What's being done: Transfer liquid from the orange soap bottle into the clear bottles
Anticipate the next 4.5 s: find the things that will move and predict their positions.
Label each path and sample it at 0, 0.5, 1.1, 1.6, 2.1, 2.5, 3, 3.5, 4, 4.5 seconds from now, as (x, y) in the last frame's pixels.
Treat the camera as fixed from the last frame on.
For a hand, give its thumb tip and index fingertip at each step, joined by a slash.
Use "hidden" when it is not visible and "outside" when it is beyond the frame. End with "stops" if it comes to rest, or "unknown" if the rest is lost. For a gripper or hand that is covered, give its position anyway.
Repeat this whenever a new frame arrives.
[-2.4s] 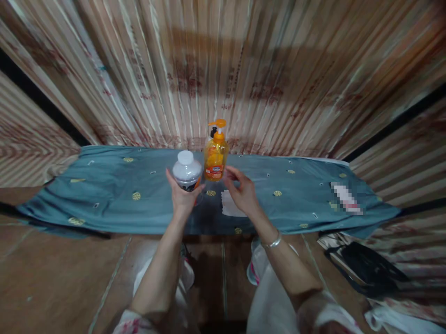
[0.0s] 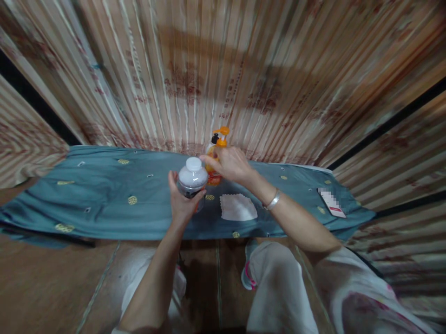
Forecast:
left hand: (206, 189)/(171, 169) (217, 198)/(184, 171) (209, 184)/(175, 166) (208, 183)/(183, 168) stops
right hand: (201, 157)/(215, 160) (219, 144)/(229, 141) (178, 163)/(194, 161) (182, 163)/(194, 162) (188, 165)/(189, 164) (181, 162)/(188, 155) (190, 169)/(189, 161) (191, 171)/(189, 162) (192, 170)/(190, 161) (190, 170)/(188, 157)

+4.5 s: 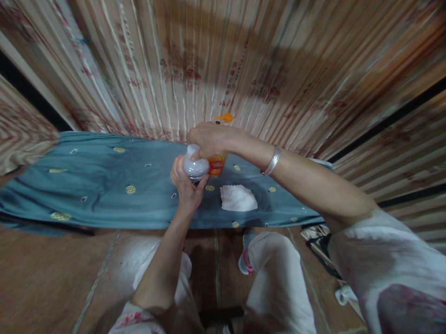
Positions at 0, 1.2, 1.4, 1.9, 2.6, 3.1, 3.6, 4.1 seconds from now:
white screw cap: (192, 149) (210, 137) (226, 171) (211, 199) hidden hidden (211, 198) (211, 198)
orange soap bottle: (217, 161) (217, 161) (217, 161) (217, 161) (217, 161) (231, 147) (258, 163) (245, 162)
orange pump with tube: (226, 121) (226, 121) (226, 121) (226, 121) (226, 121) (235, 119) (263, 133) (251, 129)
left hand: (209, 174)/(183, 156) (208, 175)/(183, 156) (208, 175)/(183, 156) (208, 176)/(174, 155) (239, 194)/(223, 169) (237, 182)/(213, 159) (249, 187)/(229, 162) (241, 185)/(223, 163)
right hand: (191, 159)/(188, 145) (205, 148)/(209, 137) (218, 180)/(220, 169) (209, 205)/(206, 194) (220, 151)/(235, 132) (218, 145)/(229, 132) (245, 161)/(252, 148) (239, 188)/(239, 188)

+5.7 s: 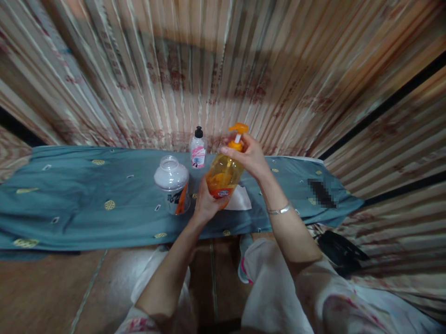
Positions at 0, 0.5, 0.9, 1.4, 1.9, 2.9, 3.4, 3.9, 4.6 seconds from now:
right hand: (220, 151)/(226, 143) (228, 151)/(232, 148) (231, 149)/(232, 146) (229, 150)/(229, 146) (231, 151)/(230, 148) (232, 153)/(233, 148) (232, 152)/(233, 146) (233, 154)/(234, 148) (230, 152)/(233, 143)

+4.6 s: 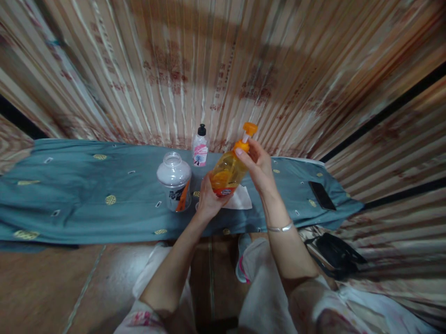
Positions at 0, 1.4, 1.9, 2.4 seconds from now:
orange pump with tube: (245, 138) (310, 83) (386, 57) (267, 122)
right hand: (234, 150)/(237, 142) (306, 81)/(296, 97) (395, 45)/(367, 61) (254, 125)/(257, 126)

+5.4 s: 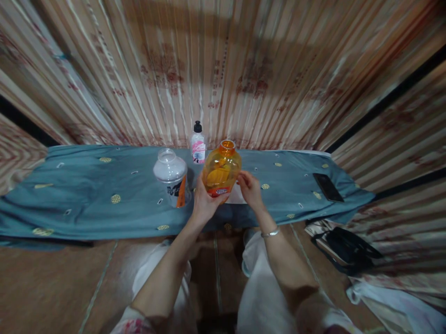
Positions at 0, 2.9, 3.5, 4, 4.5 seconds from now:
large clear bottle with orange and black label: (173, 179) (305, 186) (290, 190) (278, 183) (276, 180)
orange soap bottle: (222, 170) (233, 168) (232, 169) (236, 175) hidden
left hand: (228, 193)/(205, 170) (237, 185)/(222, 168) (236, 186)/(222, 172) (233, 191)/(221, 174) unknown
right hand: (238, 177)/(233, 175) (280, 209)/(278, 191) (274, 211)/(282, 202) (275, 205)/(284, 192) (276, 202)/(283, 186)

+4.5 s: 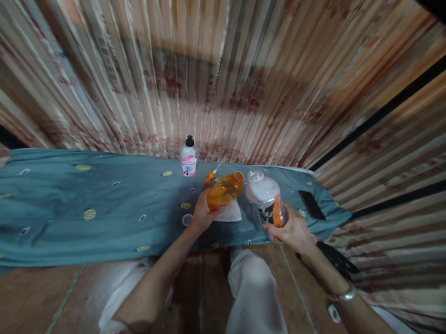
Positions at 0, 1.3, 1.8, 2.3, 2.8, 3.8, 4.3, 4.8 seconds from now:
large clear bottle with orange and black label: (266, 200) (274, 195) (277, 195) (278, 195) (280, 195) stops
right hand: (265, 223)/(273, 205) (277, 217)/(286, 197) (281, 218)/(290, 196) (282, 218)/(290, 197) (283, 217)/(292, 194) (287, 217)/(291, 198) stops

